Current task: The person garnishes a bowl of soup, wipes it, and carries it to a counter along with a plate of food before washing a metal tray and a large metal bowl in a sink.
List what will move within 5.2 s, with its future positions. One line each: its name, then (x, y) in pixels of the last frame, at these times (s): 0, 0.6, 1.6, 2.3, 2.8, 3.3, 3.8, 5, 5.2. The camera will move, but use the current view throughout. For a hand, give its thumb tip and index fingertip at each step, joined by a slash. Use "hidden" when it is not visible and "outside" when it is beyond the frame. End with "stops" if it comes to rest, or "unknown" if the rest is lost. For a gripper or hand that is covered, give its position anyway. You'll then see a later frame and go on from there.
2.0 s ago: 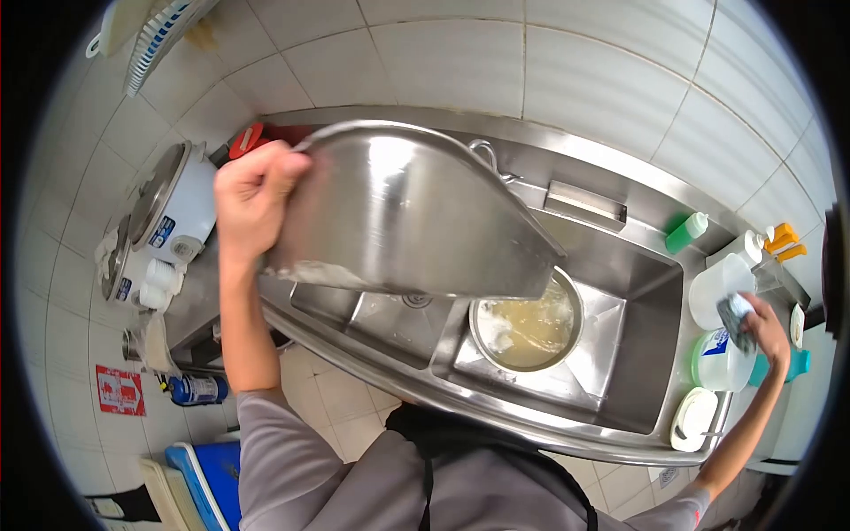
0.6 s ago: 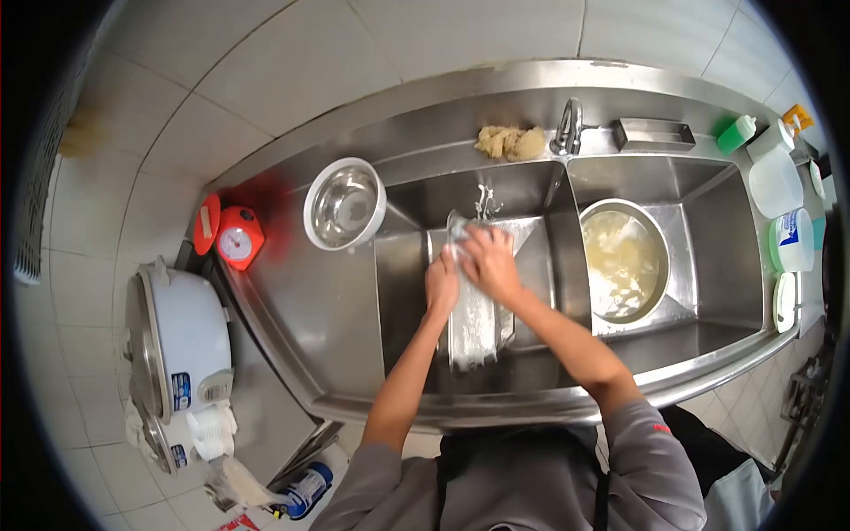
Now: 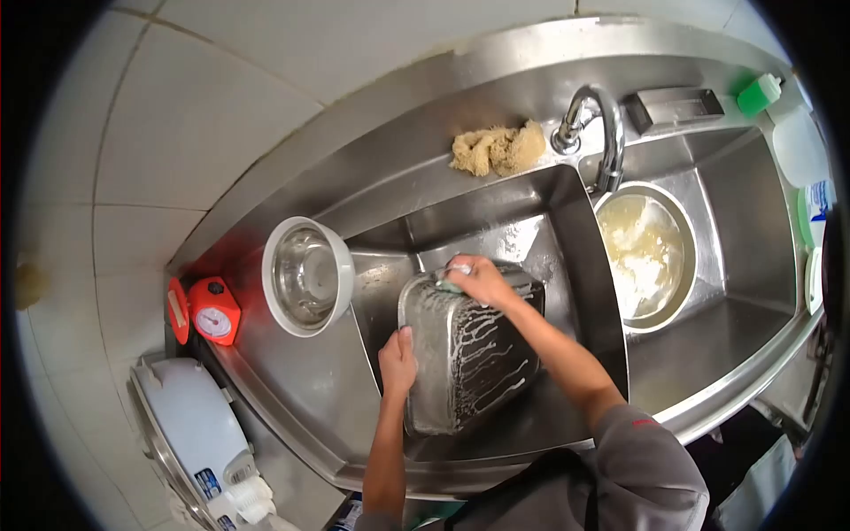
rectangular metal tray: (467, 352) (476, 338) (492, 316) (449, 359) (486, 364) (463, 344) (475, 341) (463, 341) (475, 344)
blue-green sponge: (454, 276) (466, 297) (555, 395) (549, 341) (529, 276) (525, 278) (469, 356) (493, 260) (454, 327)
left hand: (405, 325)/(407, 338) (405, 322)/(417, 322) (412, 318)/(439, 305) (354, 425)/(364, 406) (406, 367)/(427, 364) (387, 337)/(408, 332) (397, 329)/(420, 324) (396, 318)/(419, 320) (398, 321)/(424, 321)
right hand: (451, 272)/(455, 265) (458, 313)/(459, 291) (539, 394)/(557, 371) (540, 300)/(534, 313) (513, 265)/(523, 259) (517, 273)/(524, 275) (465, 364)/(473, 342) (496, 261)/(493, 251) (459, 337)/(458, 311)

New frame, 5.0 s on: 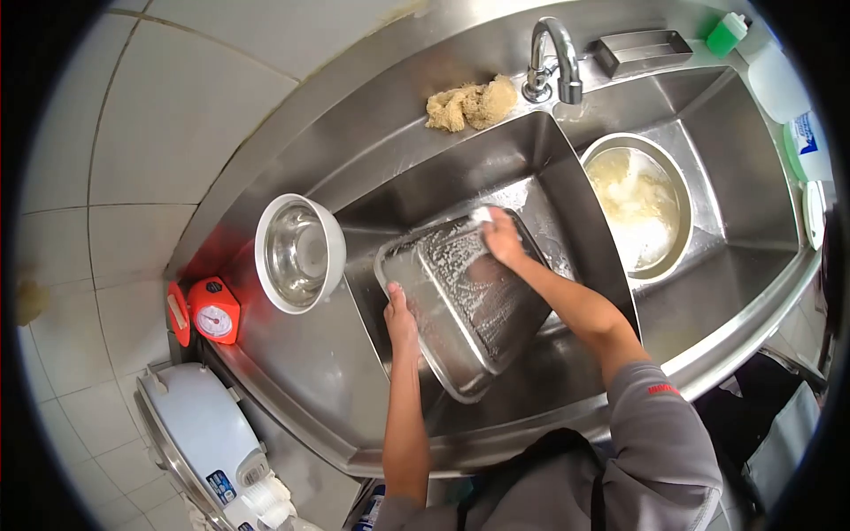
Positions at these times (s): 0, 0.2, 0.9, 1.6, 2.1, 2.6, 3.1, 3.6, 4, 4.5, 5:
rectangular metal tray: (462, 300) (474, 302) (482, 301) (520, 280) (558, 236) (547, 234) (565, 242) (551, 257) (533, 240) (478, 262) (485, 301)
blue-green sponge: (482, 216) (449, 272) (469, 250) (494, 237) (627, 103) (648, 44) stops
left hand: (391, 282)/(415, 285) (393, 285)/(420, 285) (398, 265)/(440, 242) (468, 243)/(472, 231) (528, 194)/(519, 193) (507, 204)/(496, 201) (532, 206)/(525, 201) (529, 189)/(537, 205) (482, 204)/(491, 197) (412, 285)/(420, 273) (401, 328)/(415, 304)
right hand: (486, 219)/(482, 210) (456, 291)/(451, 265) (463, 286)/(459, 269) (513, 247)/(507, 242) (612, 90)/(601, 83) (646, 64)/(650, 55) (521, 156)/(509, 164) (550, 144)/(529, 156) (552, 191)/(538, 199) (545, 165)/(533, 179) (531, 171)/(521, 187)

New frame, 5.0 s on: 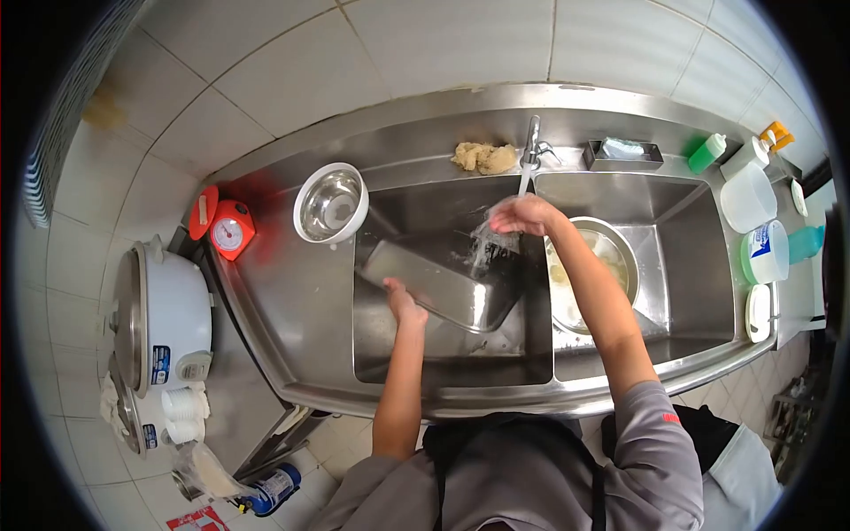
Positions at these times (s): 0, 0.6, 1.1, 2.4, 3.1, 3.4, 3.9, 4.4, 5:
rectangular metal tray: (445, 281) (493, 280) (483, 294) (487, 280) (488, 279) (459, 234) (493, 256) (487, 292) (473, 289)
left hand: (383, 274)/(397, 268) (513, 265)/(510, 265) (504, 222)/(512, 223) (494, 319)/(487, 291) (438, 186)/(458, 202) (465, 220)/(461, 212) (525, 278)/(513, 260) (524, 208)/(516, 215) (508, 258)/(520, 260)
right hand: (501, 203)/(492, 211) (514, 206)/(515, 215) (513, 248)/(518, 238) (466, 203)/(488, 188) (459, 217)/(466, 209) (497, 259)/(503, 257) (494, 193)/(493, 195) (513, 253)/(520, 241) (506, 241)/(509, 237)

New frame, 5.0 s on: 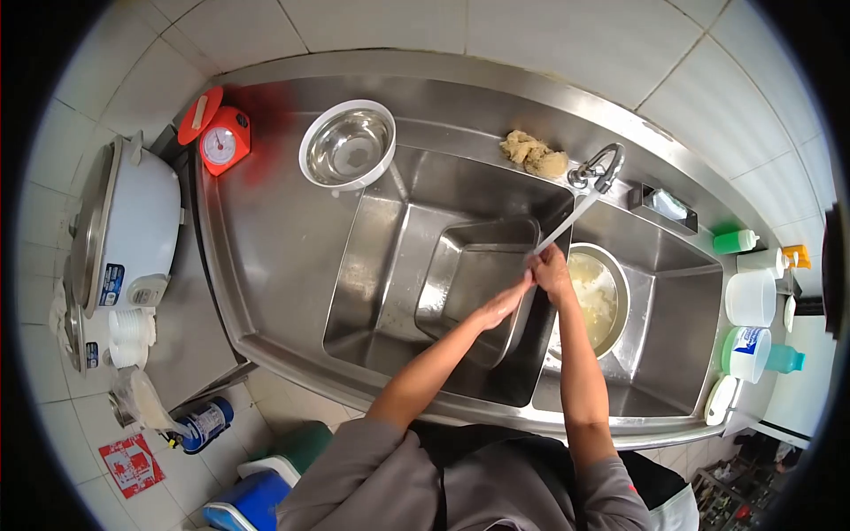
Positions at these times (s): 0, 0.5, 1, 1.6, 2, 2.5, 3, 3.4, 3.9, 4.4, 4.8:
rectangular metal tray: (478, 289) (474, 260) (458, 245) (453, 249) (473, 266) (515, 249) (506, 268) (494, 291) (477, 301) (480, 300) (462, 281)
left hand: (529, 273)/(535, 275) (545, 293)/(544, 283) (525, 255)/(525, 256) (520, 264)/(514, 263) (515, 314)/(518, 316) (436, 287)/(433, 295) (481, 277)/(458, 264) (554, 233)/(538, 221) (478, 252)/(460, 234) (409, 257)/(407, 254) (519, 231)/(520, 251)
right hand: (529, 252)/(533, 248) (544, 260)/(545, 271) (541, 253)/(535, 261) (512, 239)/(526, 235) (528, 269)/(533, 255) (583, 279)/(585, 267) (586, 287)/(587, 279) (564, 289)/(565, 281) (535, 304)/(539, 306) (553, 309)/(550, 301) (498, 290)/(503, 266)

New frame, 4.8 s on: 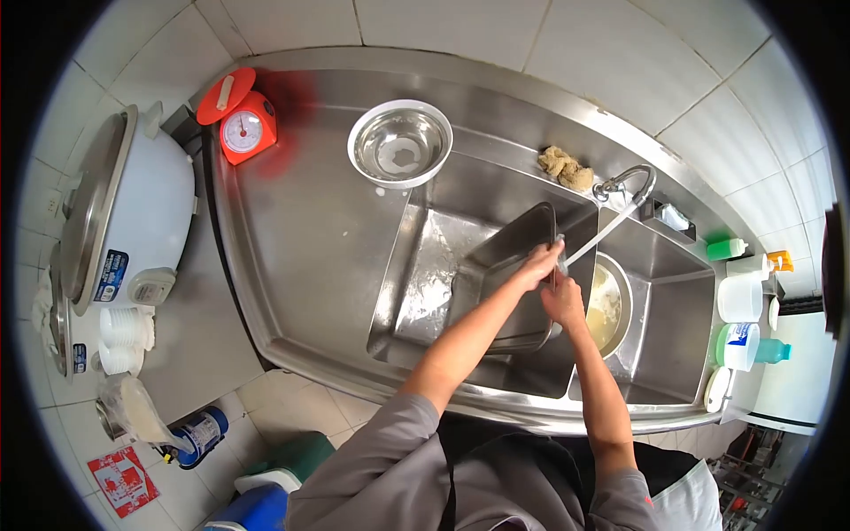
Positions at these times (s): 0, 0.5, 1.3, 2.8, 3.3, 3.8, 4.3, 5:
rectangular metal tray: (510, 281) (536, 277) (503, 330) (474, 307) (289, 487) (266, 441) (252, 391) hidden
chrome faucet handle: (616, 190) (630, 203) (625, 190) stops
left hand: (562, 236)/(559, 254) (553, 263)/(538, 247) (456, 312)/(462, 293) outside/(326, 494) (347, 527)/(342, 520) (292, 457)/(292, 462) (257, 404)/(254, 404) (295, 420)/(295, 416)
right hand: (549, 288)/(550, 268) (625, 202)/(616, 197) (594, 326)/(586, 296) (571, 373)/(559, 350) (306, 464)/(312, 457) (326, 399)/(336, 383) (414, 373)/(427, 371) (453, 425)/(467, 420)

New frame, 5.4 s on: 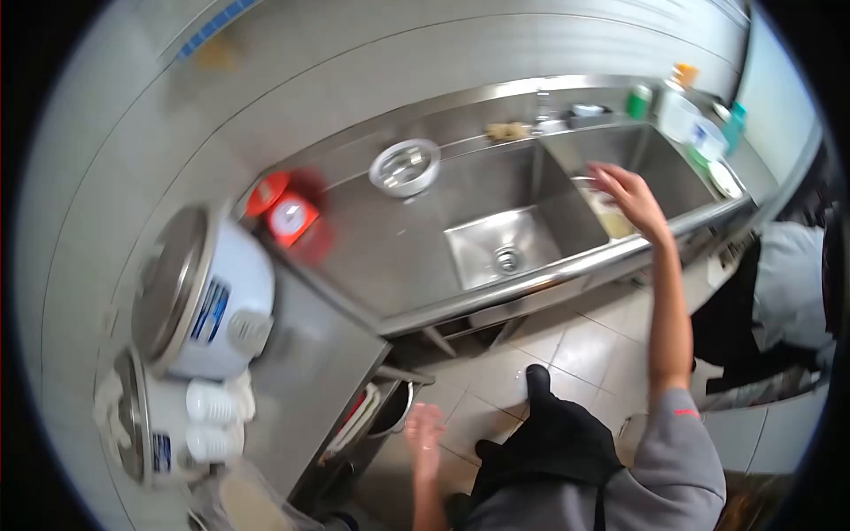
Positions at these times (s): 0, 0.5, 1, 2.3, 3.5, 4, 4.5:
large metal bowl: (608, 210) (608, 210) (608, 210) (611, 187) (618, 156) (626, 155) (619, 169)
left hand: (427, 413)/(423, 401) (573, 208)/(566, 198) (612, 179)/(606, 180) (598, 202)/(594, 202) (614, 170)/(616, 169) (627, 167)/(628, 165) (604, 175)/(606, 174)
right hand: (601, 179)/(591, 177) (643, 217)/(640, 210) (710, 196)/(710, 190) (704, 148)/(701, 144) (695, 98)/(697, 100) (620, 123)/(614, 122) (690, 111)/(691, 112)

